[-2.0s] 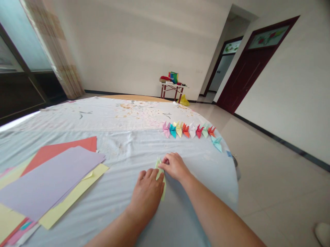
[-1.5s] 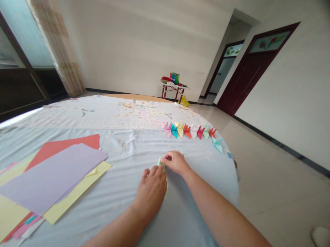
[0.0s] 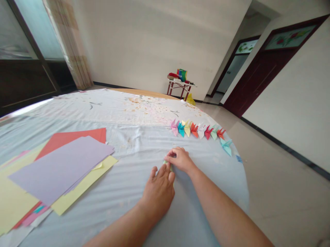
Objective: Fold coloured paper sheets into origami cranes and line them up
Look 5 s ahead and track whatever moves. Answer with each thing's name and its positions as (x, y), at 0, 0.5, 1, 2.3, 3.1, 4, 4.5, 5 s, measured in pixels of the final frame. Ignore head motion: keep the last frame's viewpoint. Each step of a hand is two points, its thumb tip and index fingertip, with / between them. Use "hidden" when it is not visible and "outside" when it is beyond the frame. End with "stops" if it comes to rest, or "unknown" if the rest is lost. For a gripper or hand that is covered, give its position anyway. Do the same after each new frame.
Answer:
light green origami paper: (169, 169) (169, 166) (170, 176) stops
left hand: (171, 183)/(172, 179) (170, 184)/(173, 180) (169, 179)/(173, 178) (166, 174)/(170, 164) (166, 170)/(171, 158) (166, 181)/(171, 175) (169, 174)/(170, 177) (169, 170)/(166, 176)
right hand: (165, 158)/(168, 158) (166, 155)/(168, 156) (165, 155)/(169, 155) (167, 185)/(169, 171) (170, 196)/(171, 187) (175, 178)/(173, 177) (175, 175)/(175, 173) (171, 169)/(175, 172)

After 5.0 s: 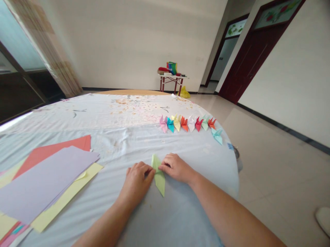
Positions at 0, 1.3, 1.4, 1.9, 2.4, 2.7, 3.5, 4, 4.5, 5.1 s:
left hand: (155, 170)/(154, 176) (153, 170)/(151, 173) (154, 172)/(154, 169) (157, 180)/(160, 177) (157, 180)/(160, 176) (157, 180)/(160, 178) (156, 180)/(162, 172) stops
right hand: (158, 168)/(163, 170) (158, 166)/(162, 168) (158, 166)/(162, 167) (159, 165)/(161, 165) (159, 168)/(163, 162) (160, 165)/(163, 163) (156, 149)/(161, 151) (157, 157)/(161, 159) stops

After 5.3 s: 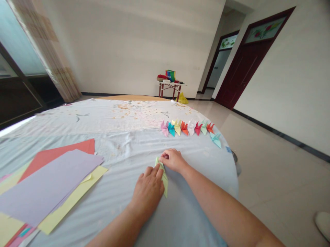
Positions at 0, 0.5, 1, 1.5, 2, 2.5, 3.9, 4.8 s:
light green origami paper: (164, 176) (164, 178) (165, 178) (165, 178) (165, 178) (165, 178) (154, 169) (157, 168)
left hand: (160, 182)/(164, 174) (160, 181)/(163, 175) (160, 182)/(163, 176) (159, 183)/(164, 175) (158, 184)/(163, 176) (158, 184)/(164, 175) (156, 161)/(148, 154) (154, 159)/(152, 158)
right hand: (160, 159)/(162, 160) (155, 160)/(159, 160) (156, 163)/(158, 160) (156, 163)/(155, 158) (155, 163)/(155, 159) (155, 162)/(155, 159) (158, 153)/(158, 158) (160, 160)/(154, 156)

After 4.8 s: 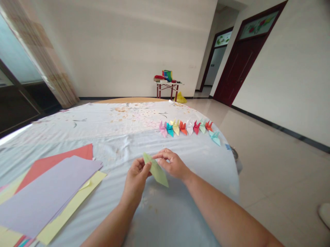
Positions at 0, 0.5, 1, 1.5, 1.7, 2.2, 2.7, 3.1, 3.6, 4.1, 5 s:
light green origami paper: (156, 170) (157, 172) (158, 174) (156, 167) (155, 164) stops
left hand: (153, 162)/(151, 160) (150, 164)/(149, 159) (151, 174)/(158, 172) (153, 178)/(159, 173) (154, 172)/(157, 174) (154, 168)/(153, 174) (154, 169)/(153, 174) (154, 168)/(152, 173) (153, 168)/(153, 172) (154, 168)/(154, 163) (163, 180)/(162, 169)
right hand: (158, 162)/(152, 159) (160, 166)/(157, 160) (166, 174)/(157, 172) (160, 171)/(159, 171) (160, 170)/(160, 170) (159, 167)/(161, 170) (159, 167)/(162, 169) (159, 167)/(162, 170) (159, 166)/(162, 169) (155, 166)/(159, 162) (154, 161)/(160, 160)

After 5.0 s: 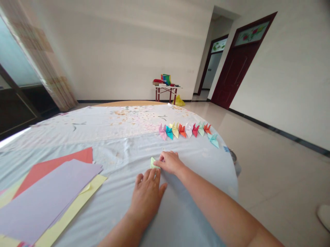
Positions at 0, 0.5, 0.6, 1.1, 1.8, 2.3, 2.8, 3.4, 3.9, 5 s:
left hand: (163, 183)/(162, 172) (161, 184)/(160, 172) (161, 185)/(160, 172) (161, 184)/(159, 172) (153, 174)/(150, 165) (153, 175)/(151, 168) (148, 171)/(151, 162) (154, 167)/(154, 165) (155, 168)/(155, 165) (151, 164)/(151, 162)
right hand: (153, 164)/(160, 163) (149, 154)/(157, 155) (150, 157)/(158, 156) (152, 155)/(159, 156) (156, 165)/(159, 166) (160, 162)/(157, 163) (160, 164)/(159, 162) (159, 164)/(158, 162) (159, 164)/(158, 162) (160, 170)/(154, 159)

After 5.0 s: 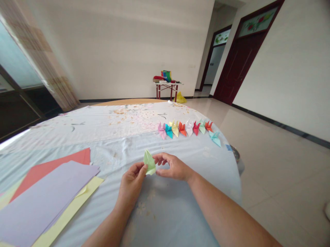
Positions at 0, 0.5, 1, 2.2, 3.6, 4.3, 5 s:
light green origami paper: (150, 163) (150, 160) (150, 160) (153, 160) (151, 162) (156, 169) (156, 170)
left hand: (149, 166)/(149, 163) (151, 168)/(152, 167) (152, 169)/(154, 165) (150, 168)/(141, 162) (150, 167)/(145, 162) (156, 176)/(156, 177) (164, 193)/(162, 179)
right hand: (158, 172)/(152, 160) (156, 164)/(157, 160) (157, 162)/(158, 162) (159, 159)/(159, 160) (157, 162)/(156, 165) (158, 173)/(157, 163) (158, 174)/(161, 162)

